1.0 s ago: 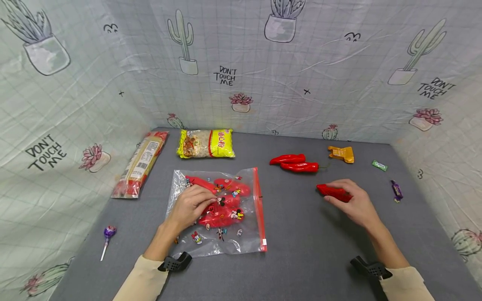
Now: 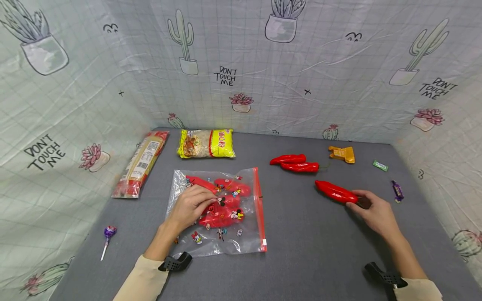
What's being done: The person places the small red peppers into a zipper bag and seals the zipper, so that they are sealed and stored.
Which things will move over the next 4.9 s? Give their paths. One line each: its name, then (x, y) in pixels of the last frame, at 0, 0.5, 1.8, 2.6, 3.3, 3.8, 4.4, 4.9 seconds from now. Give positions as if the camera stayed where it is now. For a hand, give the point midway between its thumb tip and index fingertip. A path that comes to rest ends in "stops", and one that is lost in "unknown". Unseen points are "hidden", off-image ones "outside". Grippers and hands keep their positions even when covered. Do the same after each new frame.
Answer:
red pepper: (337, 192) (309, 193) (260, 203) (238, 205) (231, 204) stops
right hand: (349, 199) (323, 197) (272, 206) (251, 208) (246, 207) (254, 201) (282, 181) (306, 168)

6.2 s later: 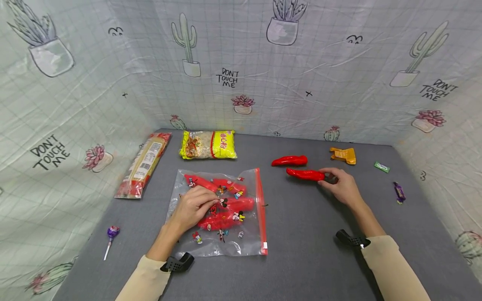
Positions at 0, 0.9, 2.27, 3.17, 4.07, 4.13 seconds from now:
red pepper: (306, 175) (284, 210) (243, 225) (234, 229) stops
right hand: (319, 178) (296, 211) (262, 224) (266, 211) (296, 164) (298, 163)

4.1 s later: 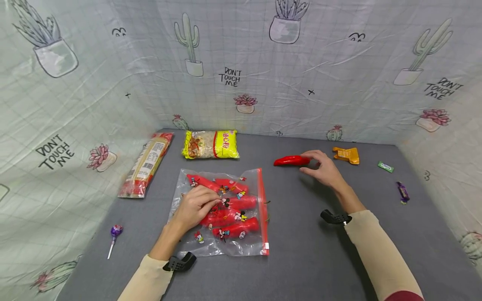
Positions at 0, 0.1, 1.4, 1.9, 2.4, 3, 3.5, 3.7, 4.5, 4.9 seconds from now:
red pepper: (292, 161) (292, 160) (297, 170) (293, 199) (288, 212) (269, 222) (253, 224) (255, 222) (257, 213) (241, 216)
right hand: (299, 164) (301, 162) (308, 174) (307, 200) (299, 214) (281, 225) (265, 227) (266, 225) (267, 216) (257, 219)

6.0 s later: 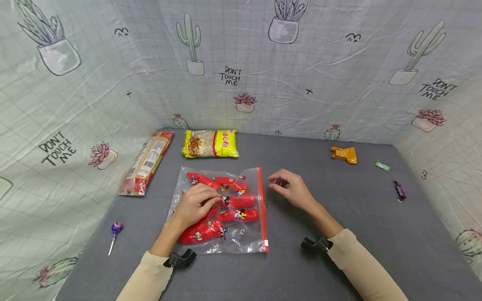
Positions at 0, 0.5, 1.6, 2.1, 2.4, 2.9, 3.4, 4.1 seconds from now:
clear zipper bag with cartoon prints: (219, 211) (218, 212) (217, 213) (218, 212) (232, 201) (244, 170) (261, 172) (266, 177)
left hand: (218, 200) (226, 201) (262, 252) (257, 247) (236, 222) (200, 161) (203, 140) (208, 143)
right hand: (267, 185) (266, 174) (264, 178) (265, 179) (280, 172) (303, 148) (320, 134) (323, 141)

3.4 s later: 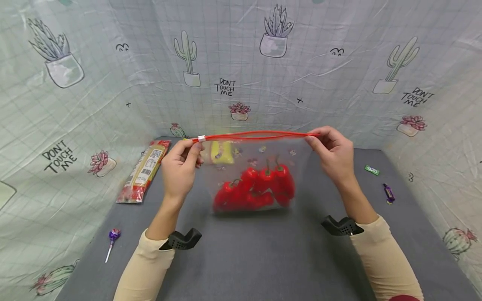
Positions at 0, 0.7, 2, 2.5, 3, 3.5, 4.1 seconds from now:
clear zipper bag with cartoon prints: (254, 174) (258, 179) (262, 181) (262, 182) (258, 182) (255, 182) (254, 180)
left hand: (199, 145) (204, 148) (214, 151) (214, 153) (204, 151) (199, 151) (197, 148)
right hand: (307, 138) (310, 144) (220, 152) (219, 154) (237, 151) (272, 150) (306, 147)

